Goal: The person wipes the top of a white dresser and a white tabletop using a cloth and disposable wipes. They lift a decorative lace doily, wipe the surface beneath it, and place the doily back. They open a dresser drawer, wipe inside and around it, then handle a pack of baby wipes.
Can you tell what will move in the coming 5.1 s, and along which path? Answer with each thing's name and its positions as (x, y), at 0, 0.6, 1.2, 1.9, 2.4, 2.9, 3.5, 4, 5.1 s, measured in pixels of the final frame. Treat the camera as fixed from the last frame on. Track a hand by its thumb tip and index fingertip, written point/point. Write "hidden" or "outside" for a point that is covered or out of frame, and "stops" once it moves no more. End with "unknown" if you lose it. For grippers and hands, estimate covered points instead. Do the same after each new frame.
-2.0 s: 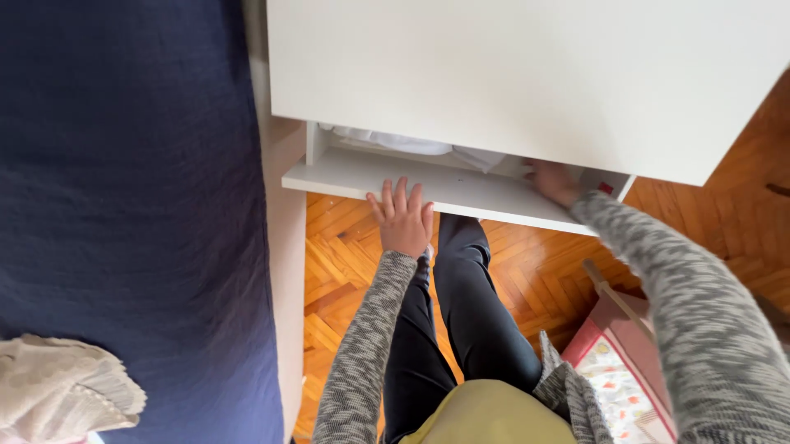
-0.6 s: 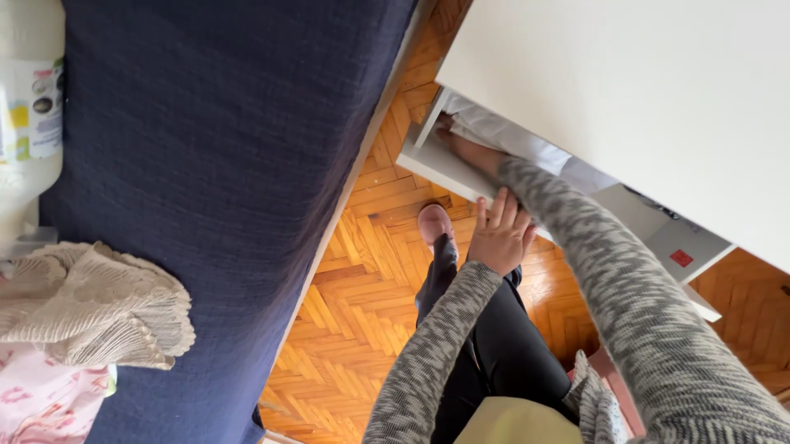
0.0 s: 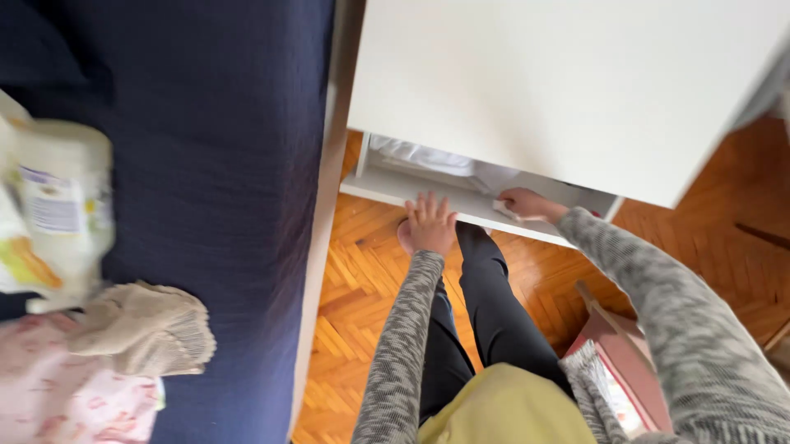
white nightstand drawer: (475, 203) (458, 148) stops
crumpled white wipe: (506, 208) (735, 191) outside hidden hidden hidden hidden hidden hidden
beige lace doily: (148, 328) (148, 328) (148, 328) (148, 328) (199, 390) outside outside (627, 391) (587, 54)
left hand: (455, 217)/(443, 197) (389, 284)/(375, 275) (389, 233)/(380, 230) (354, 327)/(356, 325) (228, 367)/(195, 372) outside outside/(306, 413) (456, 273)/(485, 255) (445, 81)/(428, 58)
right hand: (502, 207)/(494, 202) (775, 185)/(750, 155) outside (437, 169)/(437, 166) (376, 274)/(371, 262) outside outside outside (749, 148)/(771, 135)

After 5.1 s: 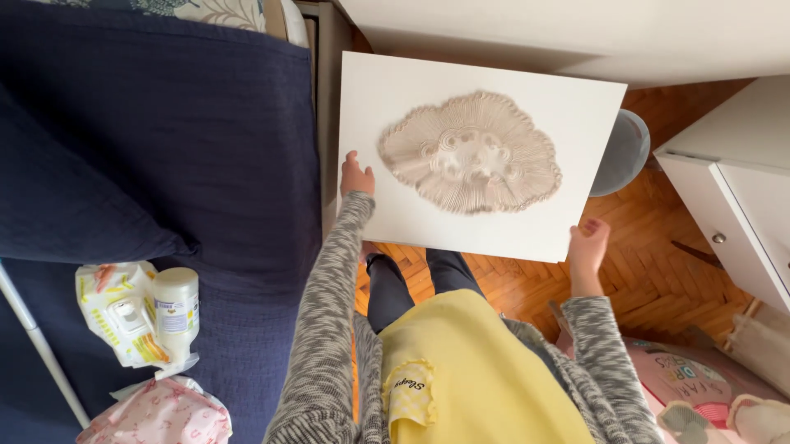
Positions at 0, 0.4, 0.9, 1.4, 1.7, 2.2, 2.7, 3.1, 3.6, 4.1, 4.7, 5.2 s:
beige lace doily: (469, 153) (477, 150) (478, 148) (502, 179) stops
pink fabric caddy: (158, 416) (158, 416) (158, 416) (158, 416) (158, 416) (168, 402) outside (178, 399) (470, 192) (498, 76) (482, 128) (482, 128)
left hand: (371, 167)/(359, 150) (419, 188)/(415, 163) (379, 210)/(370, 200) (278, 403)/(278, 402) outside outside outside outside (386, 202)/(382, 206) (407, 94)/(406, 87) (388, 230)/(386, 229) (318, 368)/(319, 365)
right hand: (569, 225)/(584, 217) (512, 199)/(512, 171) (499, 182)/(499, 161) (387, 224)/(385, 218) (276, 318)/(272, 313) (156, 420)/(149, 385) (142, 436)/(112, 416) (275, 365)/(266, 341) (548, 194)/(557, 171) (568, 72)/(583, 48) (544, 145)/(553, 125) (370, 242)/(364, 236)

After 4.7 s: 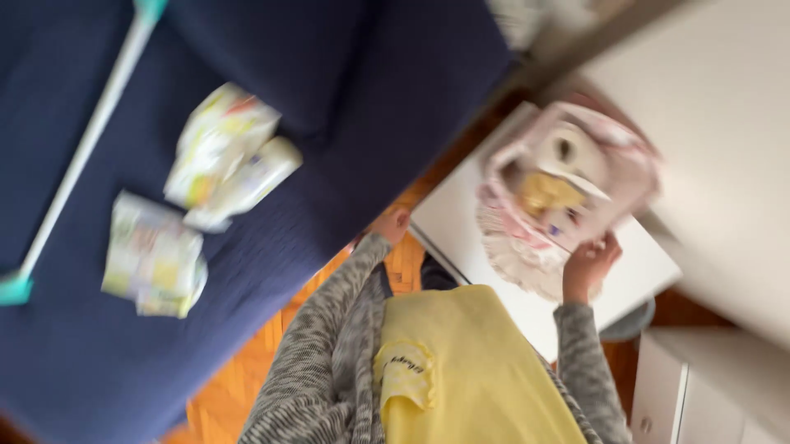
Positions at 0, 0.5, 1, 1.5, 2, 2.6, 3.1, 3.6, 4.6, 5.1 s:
pastel patterned diaper pack: (154, 255) (154, 255) (177, 239) (123, 305) (336, 339) (486, 351) (495, 344) (486, 340) (577, 374) (590, 345)
left hand: (410, 218)/(408, 217) (257, 285)/(258, 283) (209, 275)/(203, 284) (141, 277)/(136, 269) (334, 302)/(333, 280) (461, 305)/(470, 268) (452, 307)/(465, 257) (450, 307)/(464, 256) (540, 343)/(556, 302) (538, 399)/(555, 397)
right hand: (586, 241)/(605, 231) (404, 209)/(403, 200) (291, 239)/(287, 232) (179, 317)/(134, 278) (379, 337)/(378, 297) (495, 366)/(515, 330) (540, 366)/(566, 362) (530, 340)/(534, 337) (623, 402)/(653, 408) (599, 376)/(599, 346)

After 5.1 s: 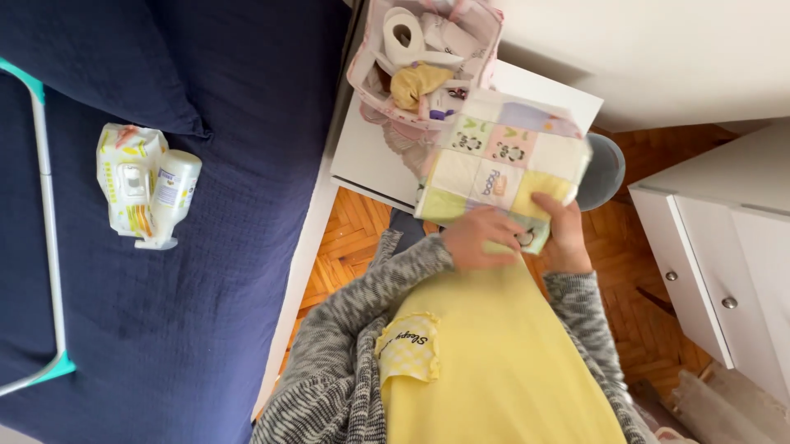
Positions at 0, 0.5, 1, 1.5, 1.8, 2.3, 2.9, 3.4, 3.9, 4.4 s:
pink fabric caddy: (423, 64) (423, 64) (423, 64) (423, 64) (423, 64) (423, 64) (379, 15) (386, 20) (396, 10) (409, 6)
pastel patterned diaper pack: (504, 166) (467, 156) outside outside outside outside stops
small yellow cloth: (417, 84) (417, 84) (417, 84) (417, 84) (417, 84) (387, 15) (323, 34) (348, 28) stops
left hand: (504, 250)/(515, 238) (457, 155)/(469, 149) (378, 30)/(378, 8) (371, 8)/outside outside (382, 49)/(379, 44) (310, 47)/(301, 41) (320, 39)/(324, 40) (324, 38)/(318, 21) (337, 29)/(336, 28)
right hand: (545, 197)/(537, 176) (488, 178)/(497, 155) outside (409, 8)/outside (409, 13)/outside (399, 14)/outside (328, 55)/(333, 55) (437, 66)/(454, 48) (446, 61)/(453, 43) (451, 57)/(463, 57)

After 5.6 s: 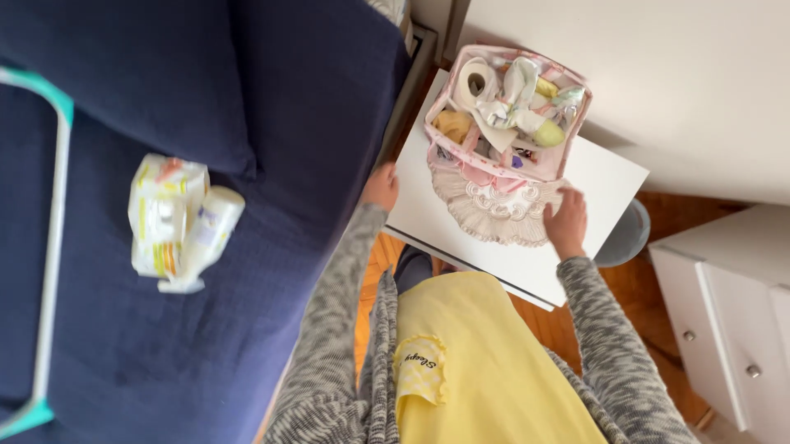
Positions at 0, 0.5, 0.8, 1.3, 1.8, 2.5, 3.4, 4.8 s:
pink fabric caddy: (509, 117) (478, 98) (495, 115) (481, 144) stops
white and yellow baby wipes pack: (164, 216) (164, 216) (164, 216) (164, 216) (133, 233) (214, 284) outside (89, 404)
fresh white wipe: hidden hidden hidden hidden hidden hidden outside (342, 426)
left hand: (396, 179)/(394, 170) (335, 336)/(336, 334) (297, 356)/(298, 354) (193, 300)/(193, 295) (147, 240)/(138, 236) (249, 307)/(243, 288) outside (138, 359)/(87, 377)
right hand: (544, 206)/(557, 191) (426, 170)/(426, 149) (423, 173)/(419, 147) (413, 197)/(420, 180) (371, 232)/(373, 225) (243, 328)/(235, 316) outside (369, 419)/(373, 419)

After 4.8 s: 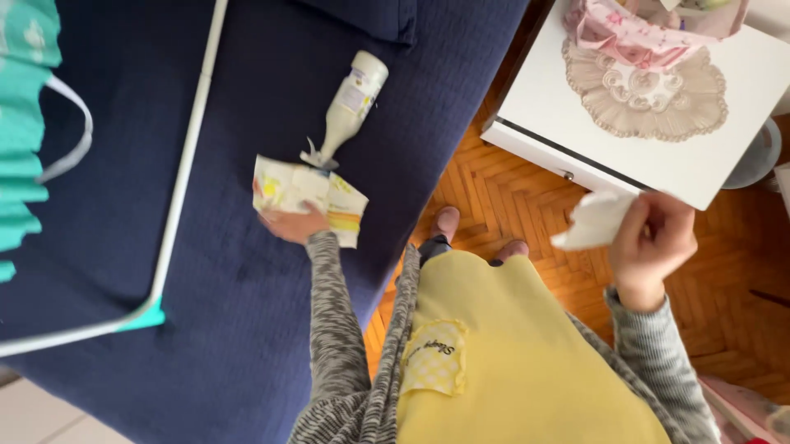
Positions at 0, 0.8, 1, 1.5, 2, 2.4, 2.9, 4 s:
white and yellow baby wipes pack: (309, 197) (326, 189) (326, 189) (326, 189) hidden hidden hidden hidden
white spray bottle: (349, 106) (397, 56) (429, 97) (545, 133) (534, 101) (591, 219) stops
fresh white wipe: (595, 220) (583, 251) (601, 267) (642, 403) (680, 406) (737, 380) outside outside
left hand: (309, 200)/(271, 204) (387, 63)/(378, 42) (423, 86)/(415, 62) (541, 122)/(542, 106) (562, 153)/(567, 132) (732, 380)/(757, 365) outside outside
right hand: (644, 204)/(647, 204) (619, 246)/(623, 244) (641, 273)/(643, 275) (681, 425)/(682, 426) (713, 432)/(717, 430) (773, 405)/(784, 405) outside outside

